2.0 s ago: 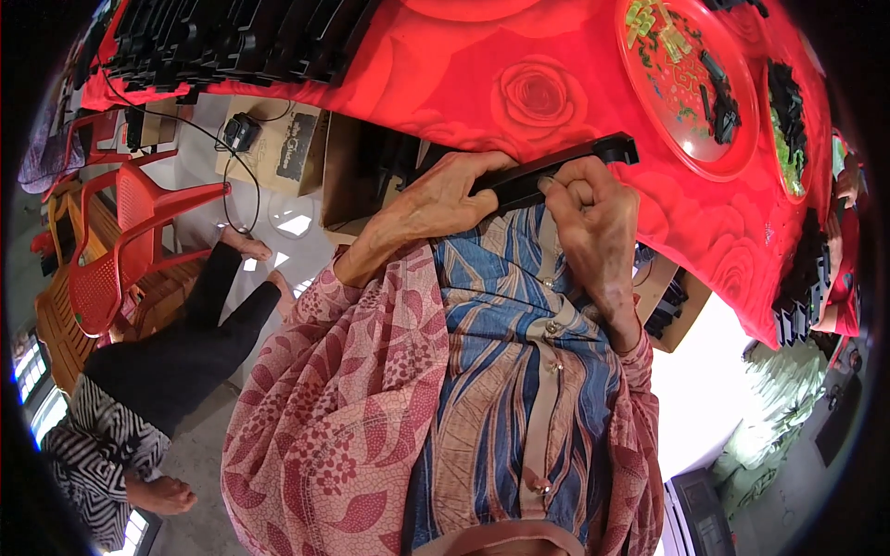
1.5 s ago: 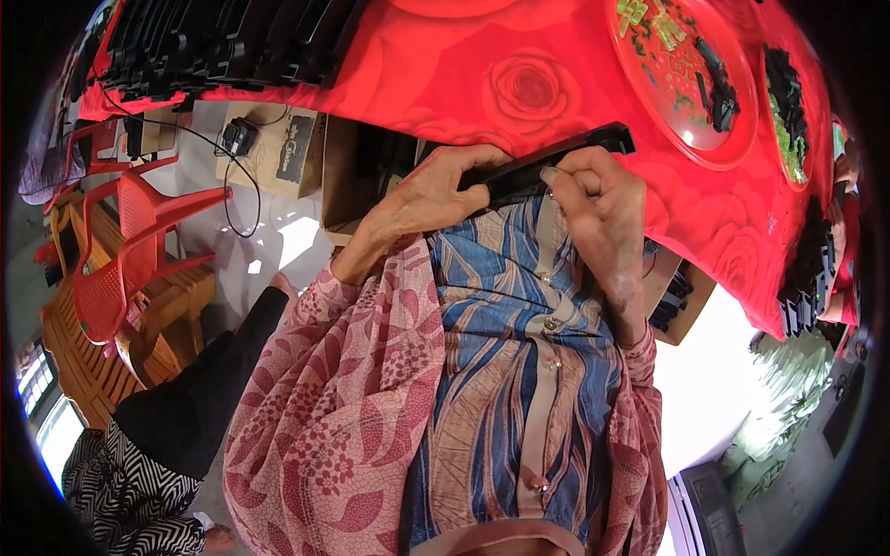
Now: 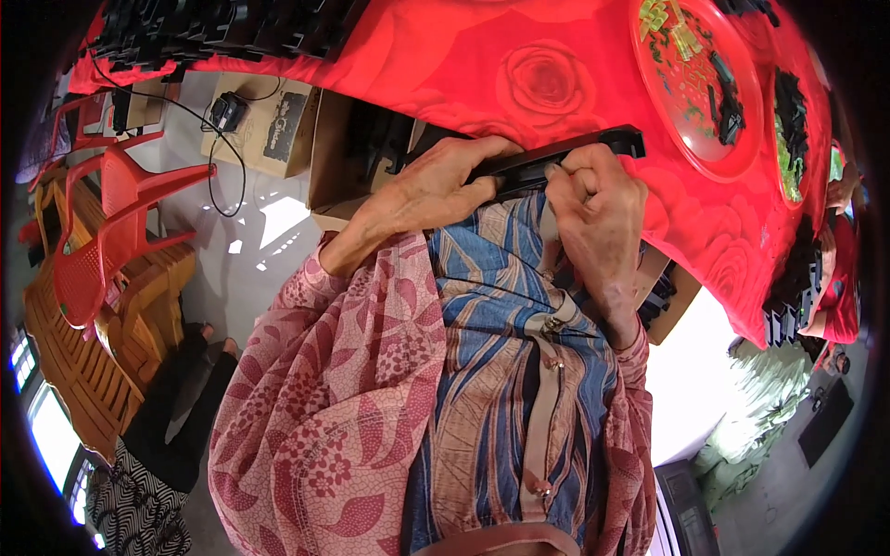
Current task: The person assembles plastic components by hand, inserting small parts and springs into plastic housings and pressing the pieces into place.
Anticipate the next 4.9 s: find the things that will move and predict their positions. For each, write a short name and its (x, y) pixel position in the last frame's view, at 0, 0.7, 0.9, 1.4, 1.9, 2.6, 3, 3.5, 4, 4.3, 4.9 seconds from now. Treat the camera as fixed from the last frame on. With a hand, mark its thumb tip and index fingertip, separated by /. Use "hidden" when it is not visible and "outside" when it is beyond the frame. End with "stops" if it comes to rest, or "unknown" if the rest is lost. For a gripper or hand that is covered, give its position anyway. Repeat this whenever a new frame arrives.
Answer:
long black plastic housing: (530, 167) (531, 160) (530, 154) (535, 146) (530, 148) (537, 150) (554, 144) (552, 152) (544, 176) (536, 174) (527, 177)
left hand: (492, 184)/(516, 155) (501, 172)/(494, 163) (503, 171)/(502, 156) (494, 167)/(501, 145) (500, 170)/(503, 156) (505, 168)/(519, 139) (516, 157)/(528, 139) (531, 159)/(534, 145) (539, 186)/(525, 181) (537, 188)/(530, 171) (539, 189)/(528, 173)
right hand: (557, 174)/(570, 181) (547, 167)/(561, 175) (543, 166)/(557, 171) (547, 168)/(559, 178) (545, 168)/(558, 169) (549, 168)/(564, 174) (564, 165)/(577, 174) (670, 174)/(697, 164) (601, 161)/(614, 149) (594, 161)/(616, 161) (565, 202)/(579, 184)

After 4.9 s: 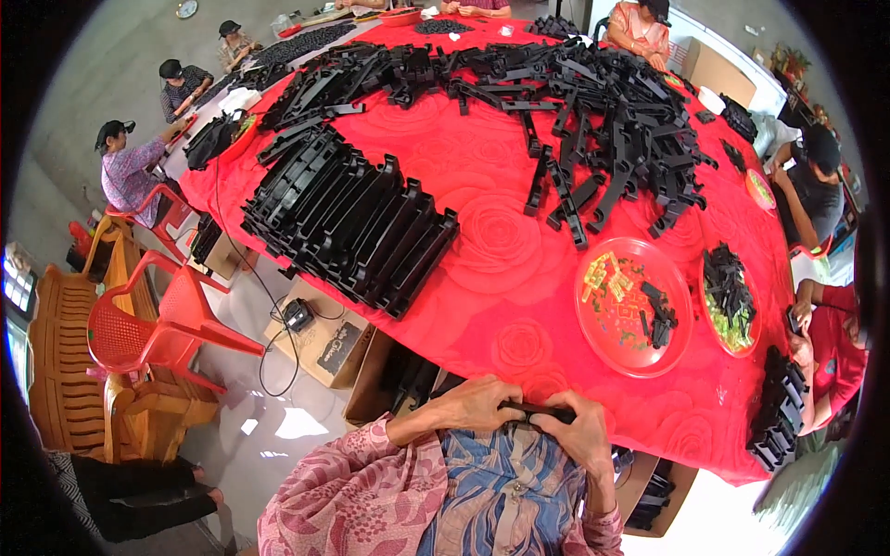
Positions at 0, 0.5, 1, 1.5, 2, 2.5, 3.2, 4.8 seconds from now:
left hand: (519, 414)/(514, 405) (516, 424)/(522, 412) (506, 415)/(507, 407) (502, 416)/(501, 407) (493, 422)/(496, 408) (496, 418)/(500, 408) (500, 418)/(507, 410) (507, 430)/(520, 418)
right hand: (537, 420)/(548, 408) (533, 426)/(541, 419) (536, 419)/(543, 411) (531, 417)/(540, 410) (523, 425)/(533, 419) (523, 418)/(523, 404) (524, 417)/(533, 407) (543, 422)/(543, 412)

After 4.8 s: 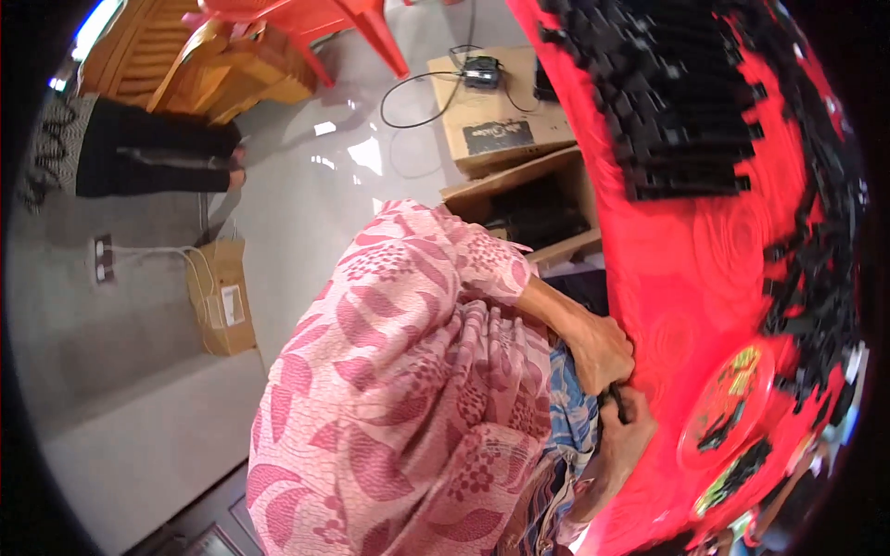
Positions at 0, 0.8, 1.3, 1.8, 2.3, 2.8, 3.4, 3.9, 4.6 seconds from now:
long black plastic housing: (612, 381) (633, 374) (710, 354) (697, 348) (666, 360) (648, 392) (639, 387) (632, 388) (645, 388)
left hand: (588, 380)/(600, 376) (626, 374)/(627, 371) (708, 362)/(711, 357) (715, 308)/(715, 318) (679, 276)/(663, 304) (629, 392)/(636, 380) (637, 382)/(623, 391) (624, 378)/(621, 376) (618, 368)/(633, 371)
right hand: (610, 400)/(617, 392) (674, 426)/(694, 415) (636, 380)/(672, 371) (663, 388)/(674, 370) (691, 404)/(696, 391) (682, 413)/(697, 396) (672, 414)/(693, 406) (656, 420)/(683, 413) (678, 422)/(702, 408)

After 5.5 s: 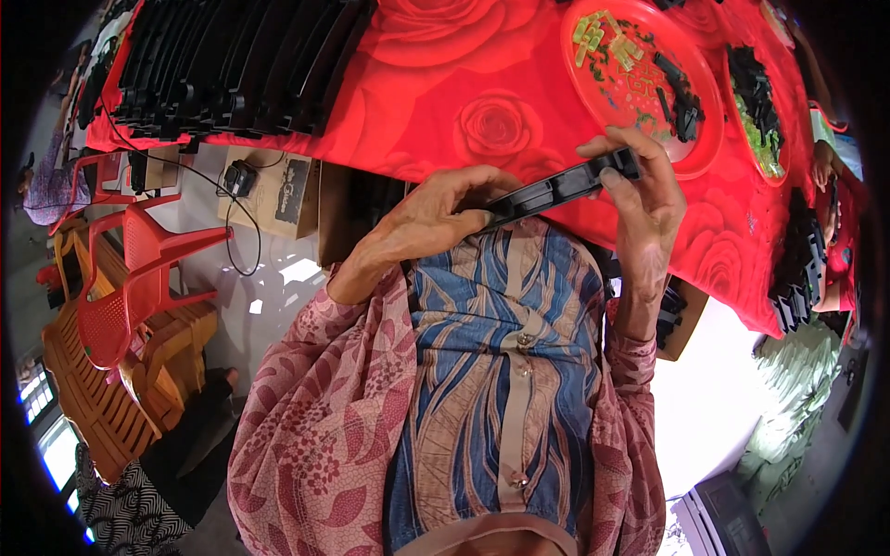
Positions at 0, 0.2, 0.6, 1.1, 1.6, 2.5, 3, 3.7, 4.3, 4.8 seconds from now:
long black plastic housing: (537, 196) (537, 195) (529, 201) (540, 203) (522, 189) (538, 192) (545, 192) (577, 168) (553, 172) (529, 177)
left hand: (485, 220)/(516, 191) (487, 220)/(521, 192) (509, 209)/(526, 200) (514, 201)/(523, 203) (509, 156)/(530, 196) (538, 167)/(538, 193) (548, 159)/(552, 185) (570, 125)/(591, 141) (568, 80)/(587, 93) (524, 150)/(537, 160)
right hand: (606, 173)/(612, 129) (602, 175)/(610, 132) (594, 188)/(605, 139) (602, 179)/(608, 132) (609, 167)/(629, 140) (558, 182)/(571, 142) (565, 173)/(584, 137) (565, 150)/(585, 119) (572, 165)/(569, 118) (525, 206)/(548, 141)

